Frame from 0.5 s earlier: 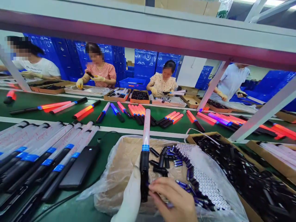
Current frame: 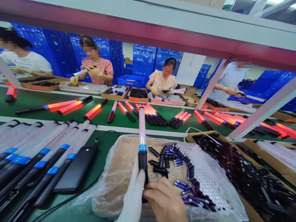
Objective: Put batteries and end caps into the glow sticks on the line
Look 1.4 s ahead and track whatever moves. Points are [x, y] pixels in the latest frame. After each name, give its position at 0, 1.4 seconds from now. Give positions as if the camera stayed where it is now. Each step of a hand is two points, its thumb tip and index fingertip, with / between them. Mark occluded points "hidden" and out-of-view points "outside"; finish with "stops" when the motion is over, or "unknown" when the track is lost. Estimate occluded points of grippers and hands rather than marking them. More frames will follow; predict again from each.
glow stick with black handle: [142, 147] [150, 149]
right hand: [146, 192]/[141, 196] [148, 180]/[146, 175]

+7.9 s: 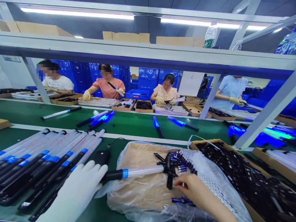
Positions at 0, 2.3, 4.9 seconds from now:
right hand: [180, 185]/[173, 187] [184, 194]/[175, 198] [151, 185]/[151, 181]

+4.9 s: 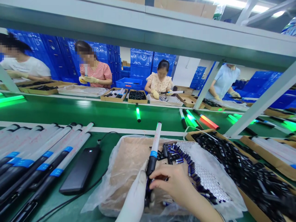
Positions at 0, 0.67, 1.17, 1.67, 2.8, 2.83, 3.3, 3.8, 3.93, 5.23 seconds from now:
glow stick with black handle: hidden hidden hidden [157, 151] hidden hidden hidden hidden [150, 153] [121, 115]
black plastic cap: hidden hidden hidden hidden hidden hidden [217, 156] [149, 188] [149, 192] hidden
right hand: [150, 185]/[149, 181] [225, 147]/[219, 146] [219, 140]/[222, 136] [166, 175]/[163, 159] [225, 145]/[229, 147] [222, 145]/[226, 147] [217, 155]/[214, 144] [155, 187]/[150, 176] [153, 191]/[147, 181] unknown

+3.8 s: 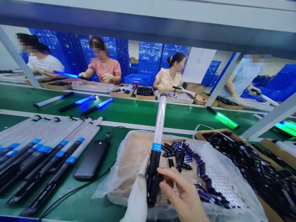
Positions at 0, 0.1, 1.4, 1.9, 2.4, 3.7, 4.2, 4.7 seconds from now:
glow stick with black handle: hidden [157, 149] [128, 110] stops
glow stick with black handle: [71, 160] [71, 160] [71, 160] [57, 168] [149, 147] [156, 146] [158, 145] [161, 145]

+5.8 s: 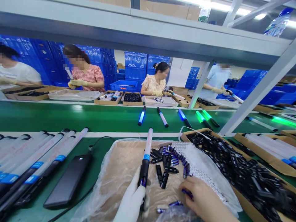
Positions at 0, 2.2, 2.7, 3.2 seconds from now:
black plastic cap: hidden hidden [230, 155] [141, 202]
right hand: [190, 192]/[180, 192] [240, 152]/[237, 152] [231, 153]/[227, 143] [148, 204]/[143, 193]

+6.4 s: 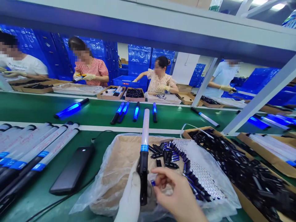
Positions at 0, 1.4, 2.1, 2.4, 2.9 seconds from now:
glow stick with black handle: [144, 148] [152, 143] [154, 159] [138, 145] [150, 165]
left hand: [141, 173]/[142, 163] [145, 167]/[141, 151] [138, 170]/[144, 156] [132, 159]/[133, 146] [134, 170]/[142, 156]
right hand: [158, 189]/[149, 174] [153, 173]/[151, 165] [161, 167]/[160, 158] [155, 176]/[150, 163] [169, 154]/[165, 146]

